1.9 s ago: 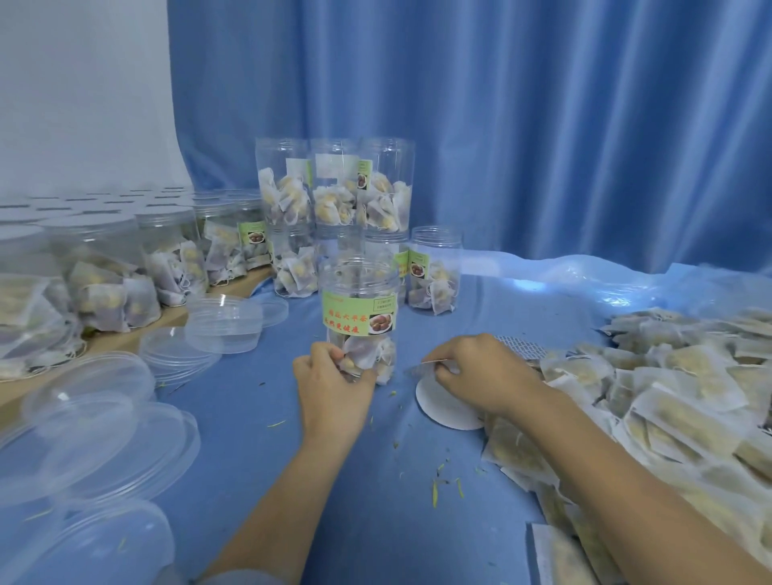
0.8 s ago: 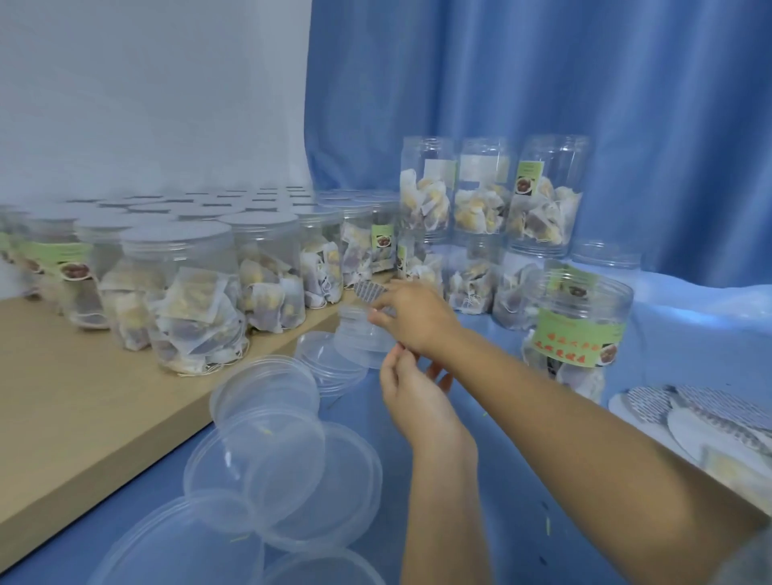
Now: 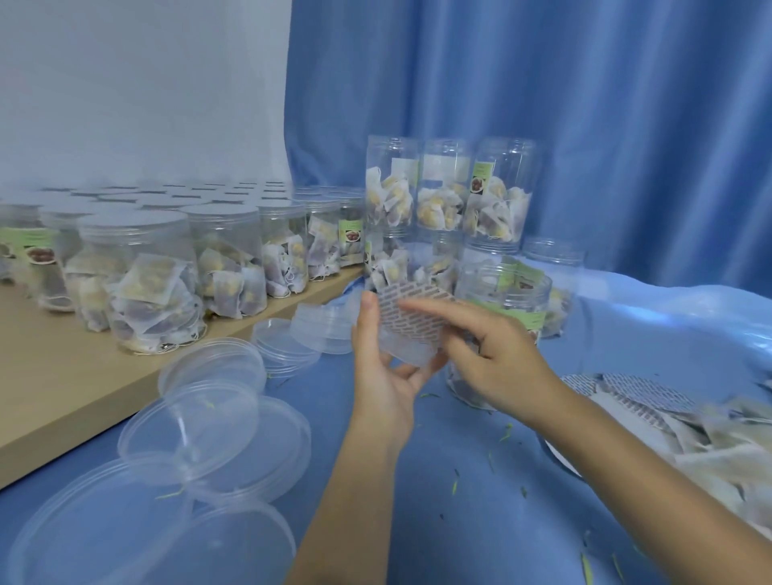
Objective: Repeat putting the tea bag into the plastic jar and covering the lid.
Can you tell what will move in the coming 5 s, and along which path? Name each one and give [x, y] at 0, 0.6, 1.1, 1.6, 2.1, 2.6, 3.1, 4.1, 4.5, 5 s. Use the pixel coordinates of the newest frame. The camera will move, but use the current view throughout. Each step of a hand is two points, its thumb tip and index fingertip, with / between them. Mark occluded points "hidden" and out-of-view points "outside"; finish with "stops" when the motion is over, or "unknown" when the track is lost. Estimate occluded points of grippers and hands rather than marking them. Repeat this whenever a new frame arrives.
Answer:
clear plastic jar with green label: [498, 326] [498, 326] [498, 326] [498, 326] [509, 329] [478, 323] [474, 329] [476, 324] [484, 324] [528, 321]
round printed seal liner: [413, 311] [438, 343] [436, 326] [514, 267] [587, 248] [552, 303] [549, 323] [536, 306] [525, 298] [522, 258]
clear plastic lid: [403, 328] [422, 351] [428, 324] [495, 268] [570, 250] [534, 304] [532, 326] [525, 307] [517, 299] [516, 266]
left hand: [377, 289]/[392, 285] [411, 306]/[470, 335] [413, 301]/[419, 304] [503, 272]/[520, 270] [556, 342]/[442, 275] [493, 369]/[459, 284] [489, 368]/[481, 284] [500, 365]/[468, 280] [508, 365]/[466, 282] [567, 350]/[486, 273]
right hand: [442, 331]/[400, 294] [435, 346]/[413, 329] [444, 325]/[448, 300] [474, 324]/[519, 202] [585, 233]/[594, 228] [529, 354]/[538, 246] [524, 353]/[525, 275] [506, 348]/[520, 242] [508, 307]/[506, 250] [520, 336]/[526, 269]

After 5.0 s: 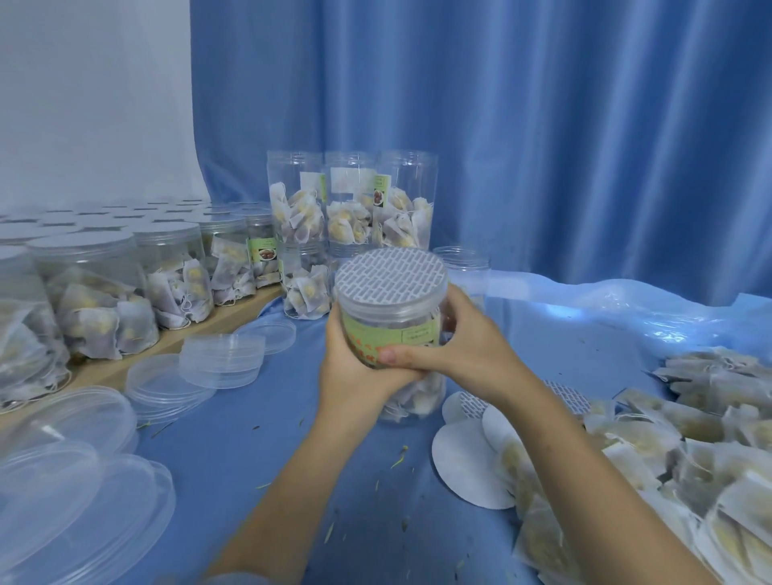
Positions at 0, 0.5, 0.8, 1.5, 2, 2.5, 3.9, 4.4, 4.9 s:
clear plastic jar with green label: [393, 343] [325, 315] [138, 311] outside outside stops
round printed seal liner: [391, 276] [324, 230] [67, 201] outside outside outside hidden hidden hidden
clear plastic lid: [391, 283] [325, 239] [68, 210] outside outside outside hidden hidden hidden
clear plastic jar with green label: [463, 275] [463, 275] [463, 275] [463, 275] [463, 275] [463, 275] [454, 290] [400, 319] [385, 382]
left hand: [435, 370]/[368, 291] [319, 363]/[308, 290] [50, 367]/[29, 269] outside outside outside [427, 302]/[424, 269] [427, 323]/[376, 252] [417, 382]/[337, 319]
right hand: [379, 362]/[400, 285] [271, 322]/[332, 270] outside/[92, 254] outside outside outside [454, 278]/[467, 270] [402, 285]/[427, 267] [388, 363]/[416, 308]

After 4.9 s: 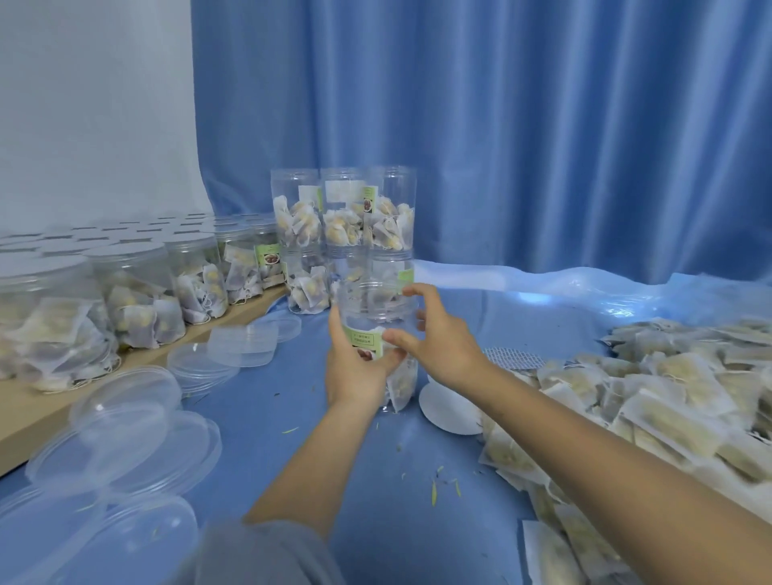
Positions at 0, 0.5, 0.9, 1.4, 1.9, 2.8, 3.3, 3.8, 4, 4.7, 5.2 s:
clear plastic jar with green label: [380, 345] [377, 330] stops
white tea bag: [507, 449] [507, 449] [496, 453] [368, 270] [385, 336] hidden hidden hidden hidden hidden hidden
round printed seal liner: hidden hidden hidden [445, 394] [445, 394] [412, 362] [291, 313] [231, 309] [226, 333] [276, 336] [313, 342]
clear plastic lid: [242, 339] [242, 339] [242, 339] [242, 339] [242, 339] [242, 339] [242, 339] [242, 339] [241, 344] [290, 345] [325, 347]
left hand: [404, 343]/[341, 300] [435, 394]/[435, 383] [413, 394]/[414, 383] [371, 375]/[376, 374] [387, 376]/[382, 380] [368, 374]/[373, 356] [281, 366]/[274, 362] [231, 364]/[236, 354] [242, 371]/[247, 364] [244, 321]/[286, 317] [284, 312]/[329, 304]
right hand: [381, 329]/[401, 288] [476, 428]/[477, 411] [462, 420]/[448, 394] [388, 248]/[391, 250] [443, 381]/[432, 367] [410, 339]/[411, 334] [305, 338]/[296, 297] [230, 328]/[240, 309] [246, 331]/[250, 327] [292, 378]/[290, 361] [330, 329]/[315, 290]

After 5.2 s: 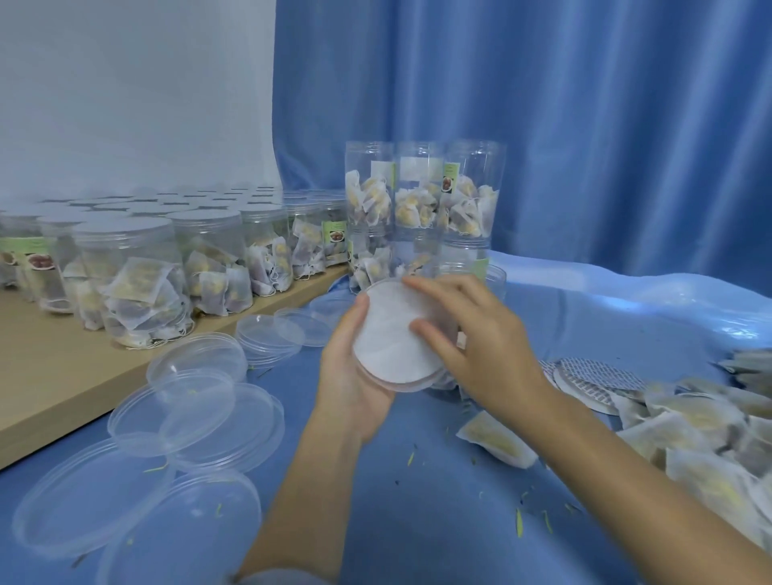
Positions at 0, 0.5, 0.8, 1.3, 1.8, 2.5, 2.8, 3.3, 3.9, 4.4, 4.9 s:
clear plastic jar with green label: [473, 296] [473, 296] [473, 296] [463, 328] [464, 308] [455, 321] [452, 325] [458, 323] [466, 330] [459, 328] [455, 338]
round printed seal liner: [402, 334] [410, 341] [451, 298] [565, 249] [550, 266] [512, 317] [502, 321] [514, 319] [524, 328] [506, 329] [517, 336]
clear plastic lid: [402, 338] [409, 343] [444, 299] [554, 248] [543, 269] [504, 318] [495, 323] [506, 320] [516, 329] [500, 330] [511, 336]
left hand: [368, 296]/[415, 292] [410, 325]/[406, 293] [445, 280]/[424, 253] [496, 305]/[406, 263] [501, 347]/[436, 272] [495, 367]/[449, 284] [496, 369]/[449, 285] [502, 367]/[453, 282] [506, 374]/[472, 293] [494, 376]/[464, 284] [493, 375]/[468, 298]
right hand: [415, 320]/[403, 274] [421, 312]/[397, 280] [449, 277]/[443, 265] [566, 240]/[583, 223] [531, 264]/[532, 238] [502, 373]/[491, 268] [508, 385]/[474, 286] [486, 380]/[486, 257] [509, 385]/[491, 285] [501, 388]/[465, 299] [482, 324]/[500, 296]

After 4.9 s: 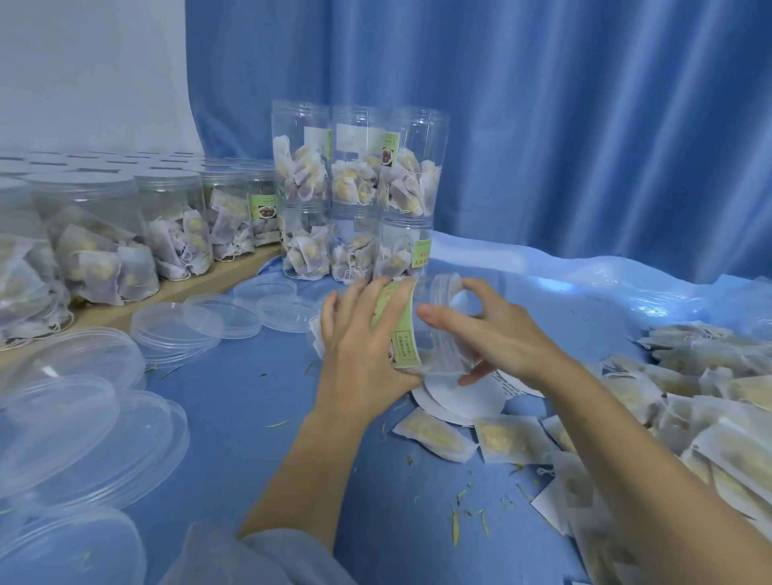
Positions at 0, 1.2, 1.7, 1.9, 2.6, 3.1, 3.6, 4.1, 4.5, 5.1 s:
clear plastic jar with green label: [392, 326] [349, 249] outside outside outside outside hidden hidden hidden hidden
round printed seal liner: [456, 323] [357, 141] outside outside outside outside hidden hidden hidden hidden
clear plastic lid: [450, 323] [357, 152] outside outside outside outside hidden hidden hidden hidden
clear plastic jar with green label: [413, 164] [413, 164] [413, 164] [413, 164] [413, 164] [413, 164] [413, 164] [413, 164] [414, 163] [392, 194]
left hand: [432, 364]/[405, 282] [384, 274]/[333, 187] outside outside outside outside [394, 169]/[402, 143] [408, 169]/[374, 133] [415, 205]/[382, 154] [413, 243]/[368, 194]
right hand: [418, 312]/[439, 279] [333, 216]/[377, 186] outside outside outside outside [398, 146]/[387, 136] [409, 155]/[458, 155] [392, 181]/[421, 174] [369, 215]/[413, 185]

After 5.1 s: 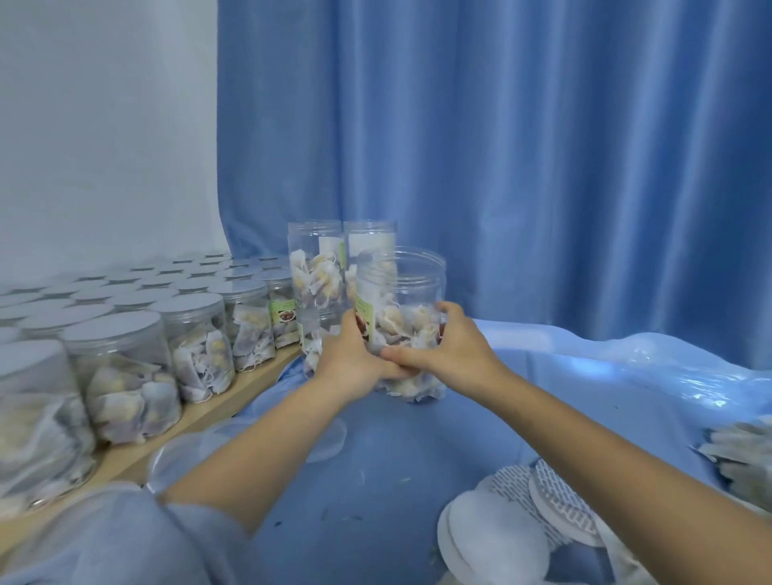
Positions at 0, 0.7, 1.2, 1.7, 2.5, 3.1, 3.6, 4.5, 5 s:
clear plastic jar with green label: [402, 323] [378, 460] stops
white tea bag: outside outside outside [419, 549] [403, 453] [403, 453] hidden hidden hidden
round printed seal liner: [498, 537] [498, 537] [498, 537] [498, 537] [498, 537] [453, 511] [330, 466] [265, 434] [280, 511]
left hand: [426, 379]/[378, 318] [379, 504]/[336, 455] [403, 537]/[342, 497] [379, 520]/[373, 519] [374, 505]/[368, 513] [384, 512]/[386, 511] [299, 491]/[324, 495] unknown
right hand: [378, 353]/[423, 307] [369, 505]/[414, 430] [406, 546]/[424, 508] [405, 542]/[382, 510] [448, 562]/[469, 497] [469, 494]/[468, 495] [367, 484]/[320, 462] [275, 467]/[276, 454] [283, 546]/[262, 510]

